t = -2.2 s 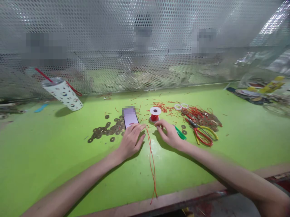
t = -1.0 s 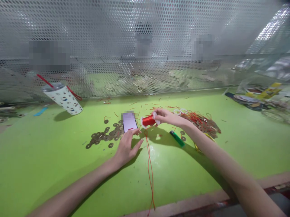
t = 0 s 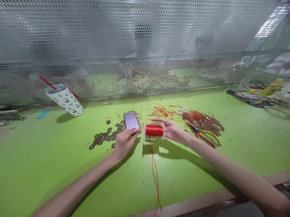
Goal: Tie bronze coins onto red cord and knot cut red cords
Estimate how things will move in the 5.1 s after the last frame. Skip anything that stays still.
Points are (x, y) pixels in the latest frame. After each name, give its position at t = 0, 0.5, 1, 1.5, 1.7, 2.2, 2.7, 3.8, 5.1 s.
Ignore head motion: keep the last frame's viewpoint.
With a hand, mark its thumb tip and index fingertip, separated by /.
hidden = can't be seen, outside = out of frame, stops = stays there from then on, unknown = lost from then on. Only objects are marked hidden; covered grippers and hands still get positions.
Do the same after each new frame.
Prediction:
white spool of red cord: (155, 130) (162, 123) (170, 132) (169, 126) (170, 120) (170, 122) (167, 112) (150, 121) (150, 121)
length of red cord: hidden (148, 149) (150, 143) (141, 134) (144, 143) (139, 146) (148, 147) (146, 159) (146, 155)
left hand: (139, 134)/(142, 131) (144, 140)/(142, 145) (146, 141)/(146, 145) (127, 126)/(126, 128) (141, 137)/(138, 130) (156, 127)/(155, 132) (148, 141)/(146, 149) (149, 175)/(147, 178) (148, 177)/(150, 180)
right hand: (161, 131)/(152, 122) (169, 120)/(162, 120) (172, 122)/(166, 126) (169, 117)/(169, 123) (170, 113)/(170, 117) (165, 111)/(159, 115) (168, 105)/(165, 109) (143, 139)/(143, 134) (153, 125)/(152, 128)

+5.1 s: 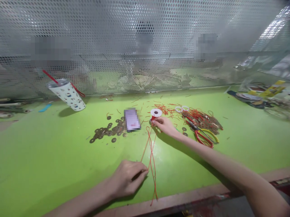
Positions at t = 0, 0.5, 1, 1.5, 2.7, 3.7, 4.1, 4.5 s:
length of red cord: (145, 151) (143, 149) (142, 156) (150, 160) (148, 161) (158, 163) (158, 161) (159, 164)
left hand: (146, 171)/(148, 174) (147, 176)/(151, 179) (143, 184)/(149, 178) (154, 195)/(156, 202) (152, 190)/(158, 187) (155, 197)/(160, 200) (154, 197)/(161, 190) (151, 191)/(158, 190)
right hand: (153, 122)/(151, 125) (150, 119)/(149, 122) (151, 123)/(149, 126) (151, 119)/(150, 121) (156, 119)/(156, 123) (152, 115)/(151, 118) (153, 114)/(152, 117) (153, 116)/(152, 120)

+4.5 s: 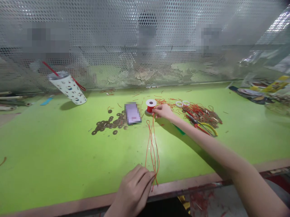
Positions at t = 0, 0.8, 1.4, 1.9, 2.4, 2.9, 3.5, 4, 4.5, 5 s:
red and yellow scissors: (200, 125) (200, 125) (200, 125) (200, 125) (200, 125) (200, 125) (200, 125) (199, 125) (193, 122) (173, 116)
length of red cord: (158, 156) (150, 156) (150, 156) (147, 157) (138, 169) (138, 165) stops
left hand: (151, 179)/(157, 178) (152, 187)/(157, 191) (149, 187)/(155, 188) (147, 193)/(152, 192) (152, 123)/(151, 121) (155, 114)/(153, 113) (153, 116)/(152, 115) (153, 114)/(153, 116) stops
right hand: (153, 111)/(152, 114) (151, 111)/(150, 114) (151, 110)/(150, 112) (150, 111)/(150, 113) (152, 113)/(151, 114) (150, 111)/(151, 113) (174, 115)/(174, 116) (200, 130)/(203, 129) (190, 124)/(192, 127) (168, 118)/(175, 119)

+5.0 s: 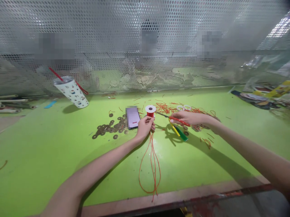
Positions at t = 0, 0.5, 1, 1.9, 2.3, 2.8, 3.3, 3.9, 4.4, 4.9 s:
red and yellow scissors: (174, 121) (171, 121) (169, 118) (165, 118) (164, 118) (169, 117) (178, 113) (188, 108) (185, 109) (182, 109)
right hand: (169, 123)/(176, 124) (168, 124)/(177, 124) (165, 122)/(175, 122) (164, 122)/(171, 120) (166, 122)/(171, 120) (166, 120)/(175, 124) unknown

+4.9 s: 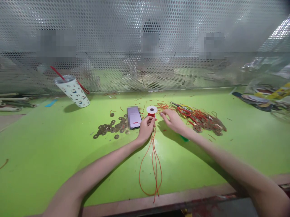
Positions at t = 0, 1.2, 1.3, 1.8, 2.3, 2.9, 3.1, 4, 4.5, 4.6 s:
length of red cord: (140, 172) (139, 171) (139, 171) (136, 158) (126, 136) (127, 136) (127, 136) stops
green lighter: (185, 139) (182, 130) (184, 130) (192, 132) stops
left hand: (157, 118)/(157, 121) (157, 118)/(157, 122) (156, 118)/(157, 121) (124, 124)/(122, 128) (153, 140)/(156, 141) (157, 140)/(158, 138) (157, 139)/(158, 136) (152, 133)/(154, 135) stops
right hand: (162, 114)/(161, 116) (159, 118)/(158, 119) (161, 117)/(160, 118) (184, 113)/(182, 113) (158, 143)/(156, 140) (157, 140)/(154, 141) (157, 140)/(155, 141) (153, 136)/(153, 137) (155, 134)/(154, 135) (155, 134)/(154, 135)

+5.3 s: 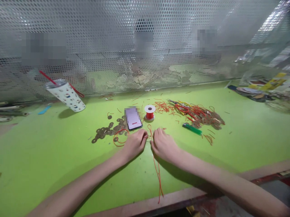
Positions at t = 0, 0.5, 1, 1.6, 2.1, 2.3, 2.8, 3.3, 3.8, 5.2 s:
length of red cord: (121, 137) (121, 137) (122, 138) (122, 138) (122, 138) (122, 138) (126, 138) (125, 137) (140, 136) (146, 138)
left hand: (147, 135)/(147, 137) (147, 137)/(147, 139) (151, 136)/(151, 138) (150, 137)/(151, 135) (146, 136)/(147, 136) (147, 133)/(147, 131) (166, 133)/(162, 132) (153, 136)/(153, 134) (137, 143)/(136, 145) (127, 147)/(129, 145)
right hand: (152, 140)/(154, 138) (158, 140)/(156, 142) (155, 139)/(156, 143) (156, 137)/(155, 138) (161, 135)/(160, 136) (166, 131)/(166, 133) (166, 131)/(166, 132) (166, 132)/(166, 133) (159, 135)/(160, 135) (177, 130)/(177, 133)

